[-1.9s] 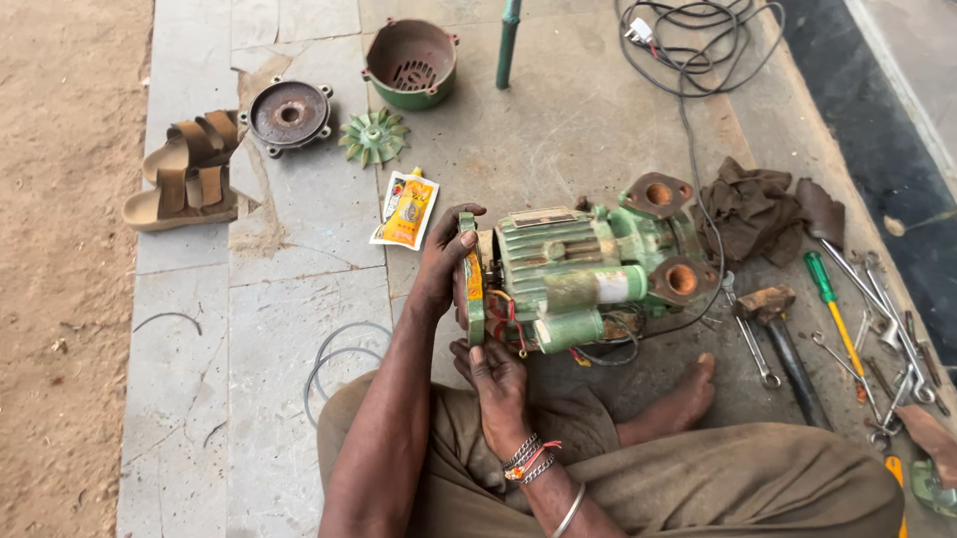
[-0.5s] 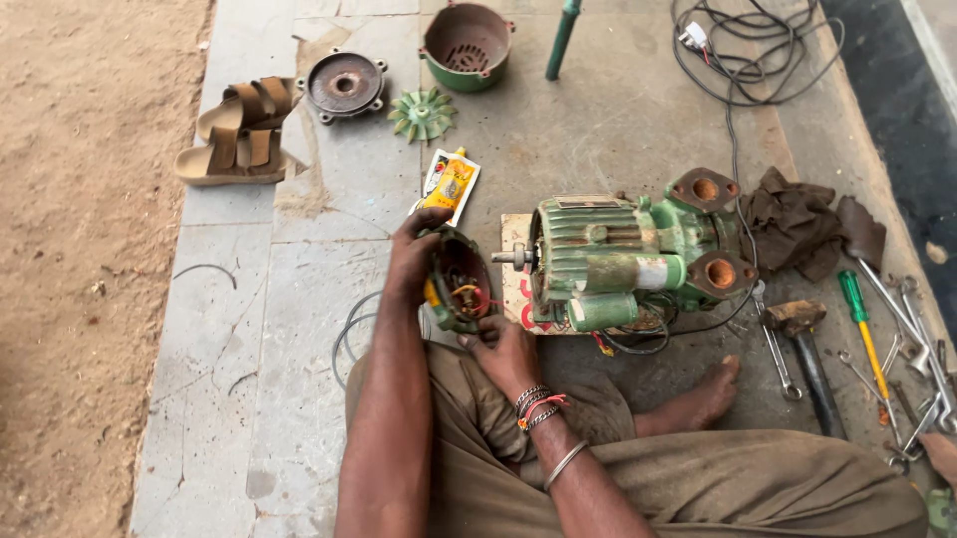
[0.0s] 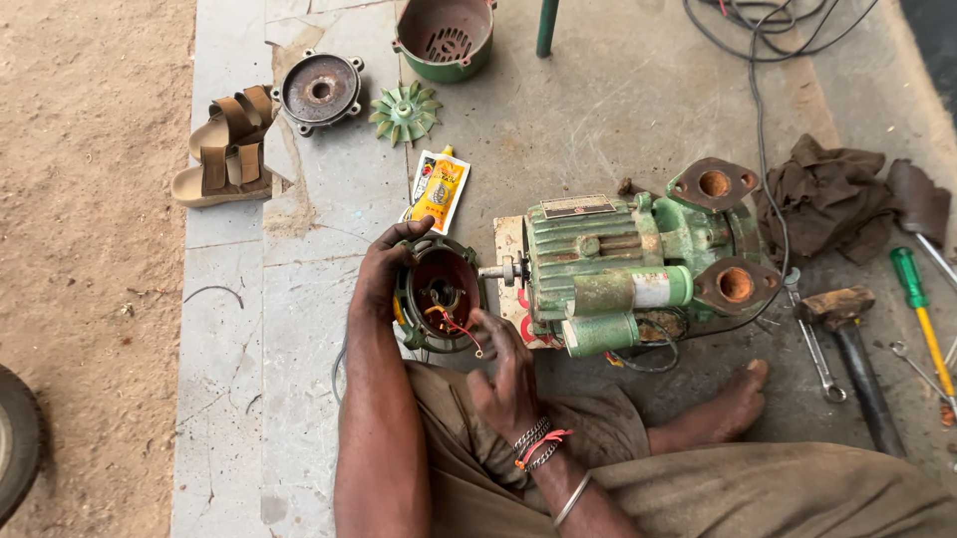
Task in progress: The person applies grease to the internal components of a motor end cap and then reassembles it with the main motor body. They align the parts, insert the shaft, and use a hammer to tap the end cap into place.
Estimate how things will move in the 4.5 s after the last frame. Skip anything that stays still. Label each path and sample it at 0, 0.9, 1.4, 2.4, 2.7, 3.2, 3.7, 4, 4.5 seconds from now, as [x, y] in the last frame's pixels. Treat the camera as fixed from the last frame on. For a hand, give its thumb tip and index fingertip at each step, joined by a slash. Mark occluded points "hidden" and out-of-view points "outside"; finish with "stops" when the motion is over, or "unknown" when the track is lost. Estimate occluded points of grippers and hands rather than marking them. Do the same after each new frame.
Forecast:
left hand: [412, 263]/[427, 223] [413, 261]/[428, 224] [414, 262]/[428, 225] [419, 260]/[432, 220] [423, 255]/[433, 230] [433, 249]/[440, 251] [441, 303]/[425, 276] [444, 303]/[418, 269] [445, 309]/[409, 269]
right hand: [484, 365]/[479, 311] [473, 344]/[472, 334] [474, 349]/[481, 339] [488, 355]/[487, 349] [482, 352]/[488, 347] [491, 336]/[489, 345] [483, 331]/[482, 340] [484, 333]/[474, 304] [491, 346]/[467, 319]

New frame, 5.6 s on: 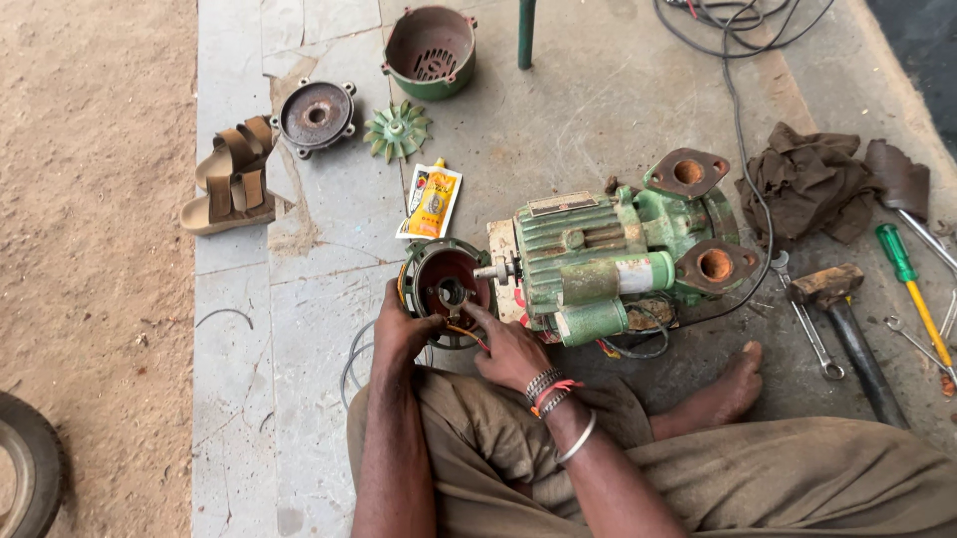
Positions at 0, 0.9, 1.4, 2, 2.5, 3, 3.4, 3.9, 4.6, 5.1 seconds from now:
left hand: [441, 320]/[413, 280] [438, 269]/[428, 256] [432, 264]/[436, 249] [416, 254]/[455, 260] [422, 261]/[445, 259] [405, 257]/[426, 256] [410, 256]/[432, 262] [416, 260]/[435, 276] [413, 258]/[431, 270] [412, 257]/[426, 268]
right hand: [483, 354]/[472, 301] [509, 340]/[500, 338] [505, 340]/[497, 341] [501, 342]/[494, 345] [498, 344]/[491, 346] [483, 356]/[480, 345] [483, 357]/[483, 343] [486, 353]/[488, 345] stops

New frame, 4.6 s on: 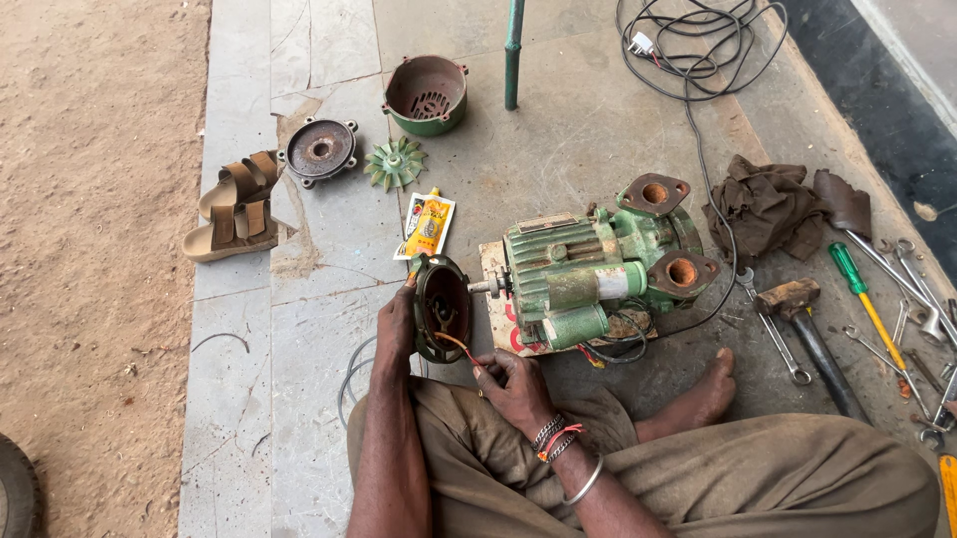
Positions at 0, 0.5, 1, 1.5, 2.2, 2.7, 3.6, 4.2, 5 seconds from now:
green motor end cap with attached wires: [441, 309] [440, 308] [440, 306] [438, 305] [444, 278] [449, 272] [460, 271] [463, 275] [487, 274]
left hand: [407, 282]/[423, 295] [406, 282]/[418, 293] [405, 282]/[416, 291] [413, 283]/[417, 287] [446, 269]/[414, 255] [469, 268]/[420, 245] [479, 268]/[433, 242] [481, 268]/[438, 243] [497, 264]/[466, 246]
right hand: [477, 370]/[480, 361] [477, 369]/[478, 360] [477, 368]/[478, 360] [477, 368]/[478, 358] [513, 294]/[517, 294] [539, 281]/[552, 285] [533, 288]/[549, 289] [523, 308]/[539, 302] [555, 305]/[560, 300]

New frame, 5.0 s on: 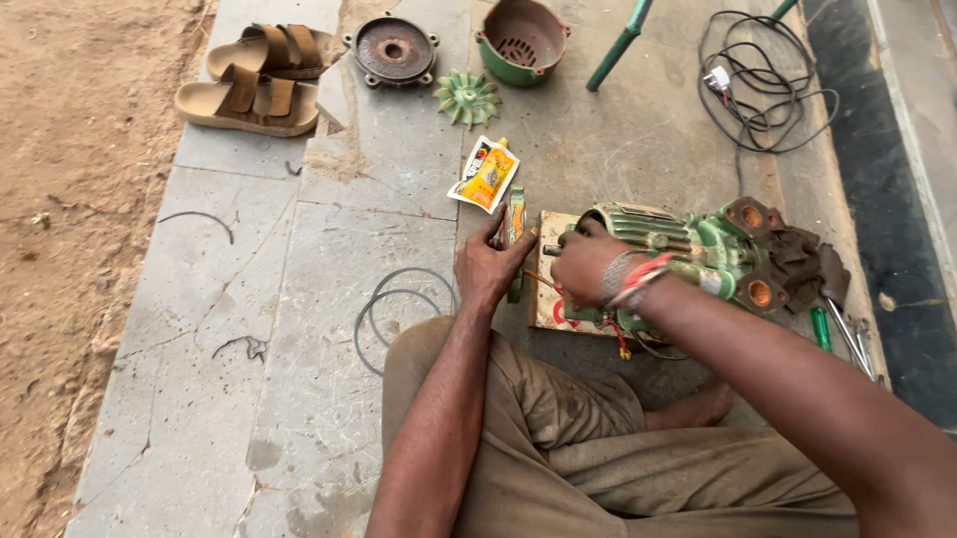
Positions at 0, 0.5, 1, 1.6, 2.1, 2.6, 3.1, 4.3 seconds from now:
green motor end cap with attached wires: [516, 242] [519, 248] [513, 258] [516, 258] [502, 270] [497, 269] stops
left hand: [536, 236]/[499, 209] [538, 241]/[503, 214] [535, 248]/[503, 220] [514, 240]/[502, 229] [540, 296]/[546, 299] [553, 280]/[553, 290] [552, 286]/[549, 301] [533, 281]/[533, 286]
right hand: [576, 290]/[578, 287] [560, 347]/[553, 328] [548, 316]/[537, 306] [540, 241]/[503, 230] [532, 241]/[503, 237] [528, 238]/[497, 236] [524, 241]/[494, 237] [516, 246]/[490, 235]

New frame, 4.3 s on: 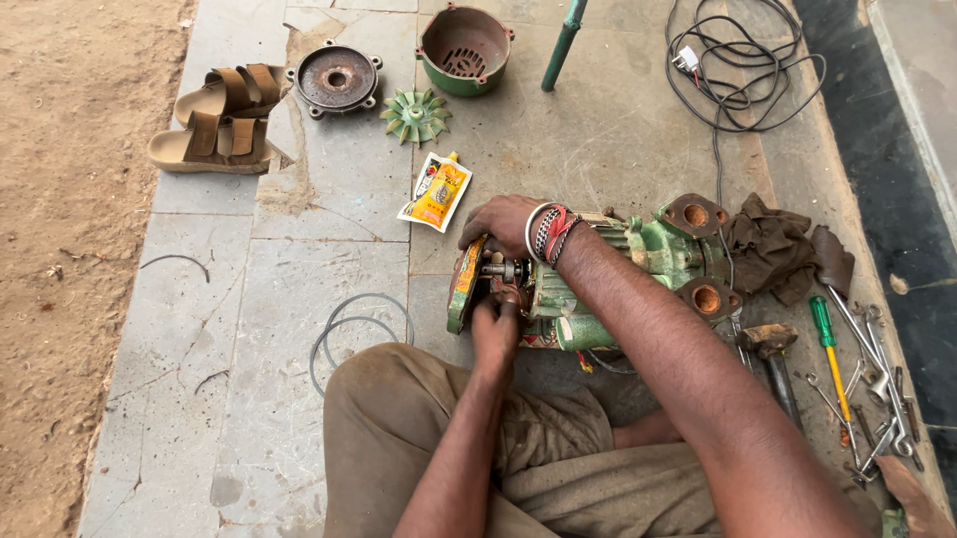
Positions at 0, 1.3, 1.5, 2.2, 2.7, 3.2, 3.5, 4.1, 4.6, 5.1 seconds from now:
left hand: [513, 290]/[516, 294] [555, 357]/[542, 326] [536, 349]/[527, 323] [519, 300]/[527, 300] [527, 295]/[526, 302] stops

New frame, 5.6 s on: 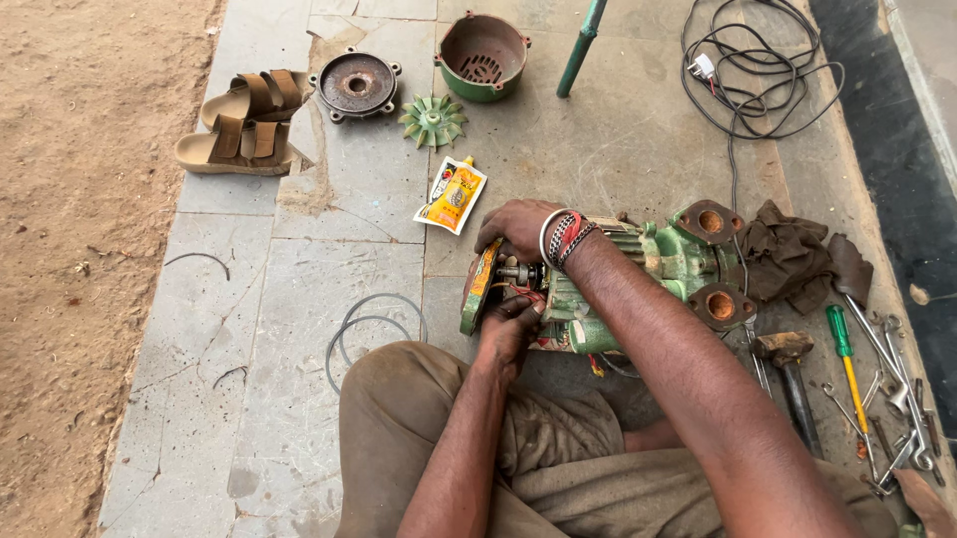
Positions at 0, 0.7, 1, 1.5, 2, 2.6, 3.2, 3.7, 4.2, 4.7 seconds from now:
left hand: [544, 302]/[543, 299] [536, 302]/[537, 306] [534, 306]/[529, 305] [532, 312]/[528, 312] [530, 309]/[529, 312] [525, 305]/[519, 311] [534, 307]/[530, 311] [531, 312]/[528, 315] [515, 303]/[514, 304] [527, 307]/[529, 311]

